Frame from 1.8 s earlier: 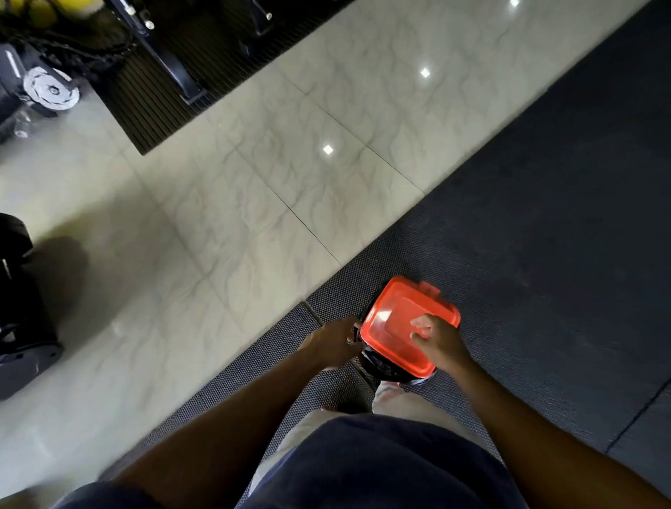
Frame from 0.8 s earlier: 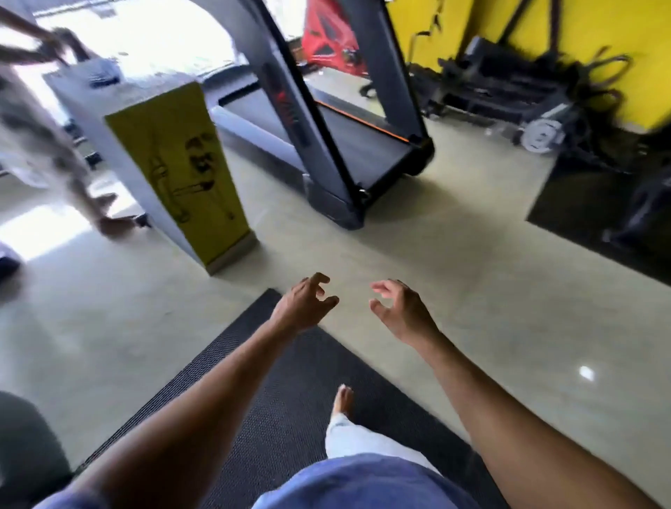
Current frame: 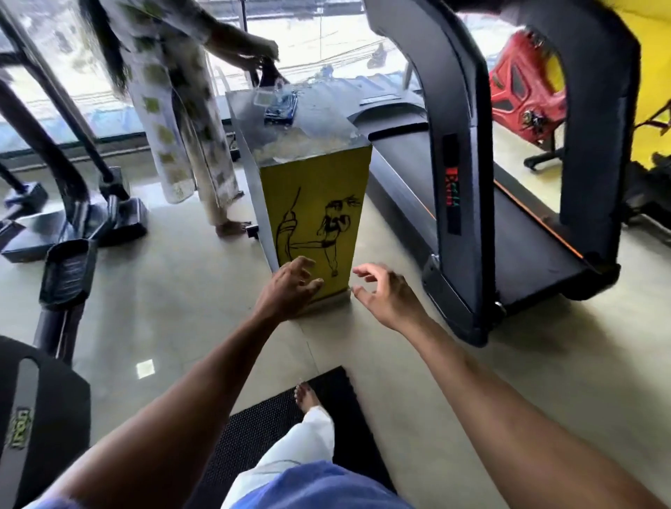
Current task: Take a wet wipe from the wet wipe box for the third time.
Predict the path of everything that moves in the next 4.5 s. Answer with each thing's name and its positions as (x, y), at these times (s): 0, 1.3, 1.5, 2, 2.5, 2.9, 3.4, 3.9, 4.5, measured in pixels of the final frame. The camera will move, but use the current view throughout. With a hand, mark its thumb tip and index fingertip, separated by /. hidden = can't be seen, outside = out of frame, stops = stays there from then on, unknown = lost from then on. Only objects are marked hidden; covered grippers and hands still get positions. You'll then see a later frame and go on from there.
blue wet wipe pack with flip lid: (279, 106) (279, 106) (283, 107) (294, 126) (296, 125) (299, 131) stops
left hand: (322, 280)/(314, 266) (295, 114)/(282, 103) (298, 115)/(285, 109) (303, 130)/(296, 131) (298, 122)/(293, 126) (299, 128)/(290, 121) (298, 128)/(290, 119) (303, 126)/(292, 121) (306, 122)/(294, 119)
right hand: (354, 287)/(354, 272) (307, 112)/(304, 109) (302, 112)/(299, 108) (299, 116)/(294, 113) (298, 115)/(297, 115) (297, 114)/(298, 115) (292, 107)/(293, 110) (300, 104)/(300, 106) (298, 102)/(296, 101)

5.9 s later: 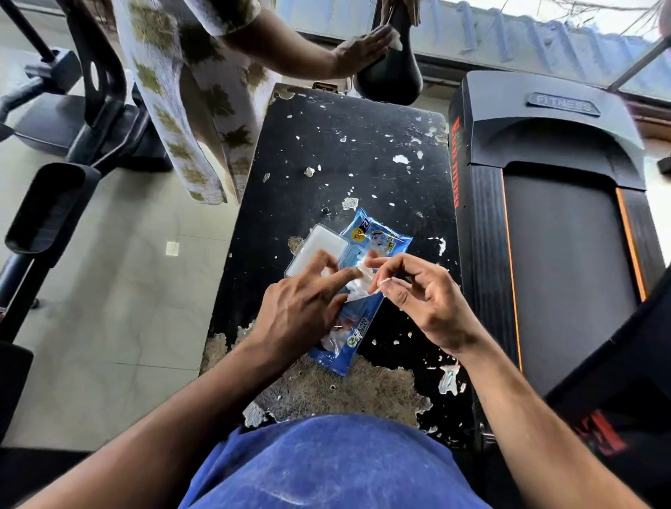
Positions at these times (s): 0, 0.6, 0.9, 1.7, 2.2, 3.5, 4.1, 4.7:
blue wet wipe pack with flip lid: (354, 292) (356, 291) (355, 289) (370, 305) (370, 305) (382, 302) stops
white wet wipe: (362, 282) (374, 285) (379, 290) (386, 311) (400, 302) (388, 286) (414, 298) (411, 312)
left hand: (349, 295)/(355, 272) (352, 290)/(355, 274) (358, 291)/(358, 279) (367, 304)/(367, 289) (372, 304)/(362, 289) (366, 285)/(358, 244) (409, 303)/(392, 284) (390, 314)/(393, 297)
right hand: (382, 286)/(380, 291) (393, 275)/(390, 276) (376, 300)/(379, 287) (402, 307)/(398, 308) (399, 293)/(413, 303) (400, 298)/(411, 303) (409, 283)/(406, 299) (424, 311)/(421, 309)

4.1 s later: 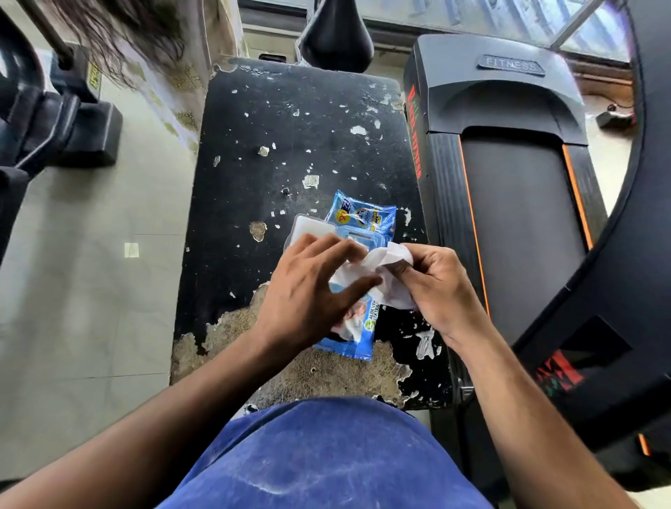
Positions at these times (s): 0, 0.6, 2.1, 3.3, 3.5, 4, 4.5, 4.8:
blue wet wipe pack with flip lid: (354, 283) (354, 283) (354, 283) (370, 283) (364, 282) (359, 279) (360, 280) (354, 286)
white wet wipe: (384, 271) (383, 285) (380, 255) (412, 245) (414, 243) (391, 285) (385, 264) (375, 267)
left hand: (380, 277)/(361, 259) (362, 290)/(364, 272) (337, 255)/(334, 252) (351, 298)/(342, 292) (343, 302)/(330, 292) (335, 282)/(335, 266) (348, 290)/(348, 261) (347, 282)/(348, 254)
right hand: (378, 257)/(376, 272) (395, 282)/(392, 281) (398, 227)/(393, 237) (493, 187)/(492, 189) (472, 181)/(472, 184) (371, 290)/(383, 280) (382, 258)/(377, 245) (360, 268)/(372, 255)

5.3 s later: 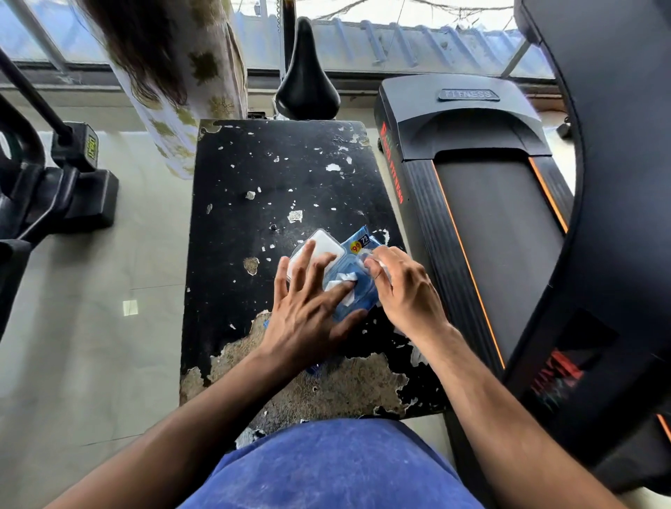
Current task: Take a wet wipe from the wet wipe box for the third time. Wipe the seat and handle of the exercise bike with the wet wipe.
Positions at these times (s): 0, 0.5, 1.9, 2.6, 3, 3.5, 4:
white wet wipe: (373, 262) (380, 273) outside hidden hidden hidden hidden
left hand: (361, 309)/(349, 281) (346, 310)/(336, 285) unknown

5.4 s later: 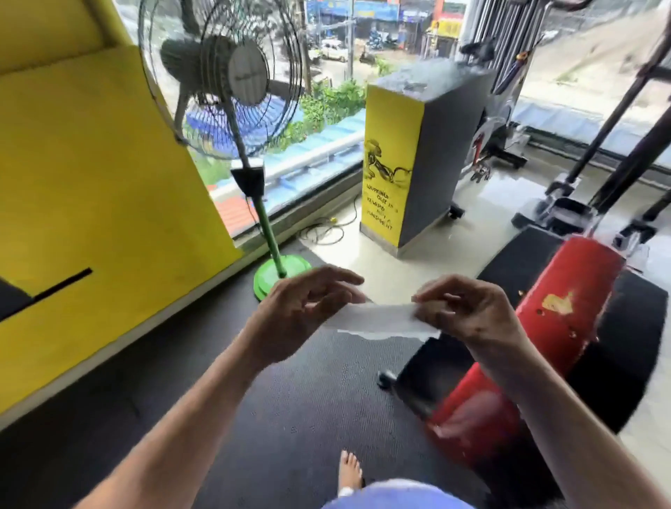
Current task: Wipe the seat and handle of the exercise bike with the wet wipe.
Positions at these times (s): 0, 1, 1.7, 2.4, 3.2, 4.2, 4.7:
white wet wipe: (380, 320) (434, 123) (529, 80) (552, 61) (530, 35) (501, 34) (495, 42)
left hand: (349, 290)/(358, 270) (429, 120)/(426, 130) (523, 86)/(519, 87) (551, 54)/(545, 55) (520, 36)/(527, 26) (492, 34)/(484, 34) (486, 36)/(484, 34)
right hand: (413, 309)/(416, 292) (446, 118)/(451, 110) (530, 85)/(538, 82) (556, 60)/(557, 58) (530, 29)/(528, 33) (503, 35)/(501, 34) (498, 43)/(497, 41)

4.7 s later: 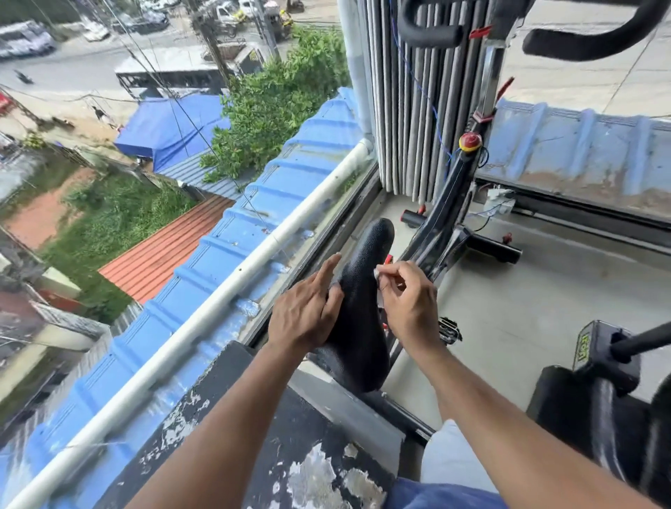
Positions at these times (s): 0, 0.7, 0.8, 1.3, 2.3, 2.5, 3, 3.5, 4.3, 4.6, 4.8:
white wet wipe: (379, 275) (374, 277) (370, 293) (366, 330) (342, 322) (337, 321) (342, 310) (371, 368) (339, 297) (364, 230) (366, 227)
left hand: (339, 281)/(338, 252) (333, 290)/(340, 263) (333, 289)/(339, 263) (329, 287)/(332, 269) (302, 291)/(316, 285) (302, 290)/(315, 284) (298, 291)/(313, 285) (298, 291)/(312, 285) (298, 293)/(311, 286) (298, 295)/(307, 288) (333, 300)/(316, 288)
right hand: (386, 275)/(381, 270) (382, 279)/(376, 279) (378, 293)/(373, 293) (371, 344)/(366, 337) (339, 356)/(342, 362) (333, 325)/(335, 324) (342, 312)/(345, 308) (363, 381)/(362, 376) (340, 299)/(345, 298) (362, 244)/(367, 239) (363, 223)/(361, 222)

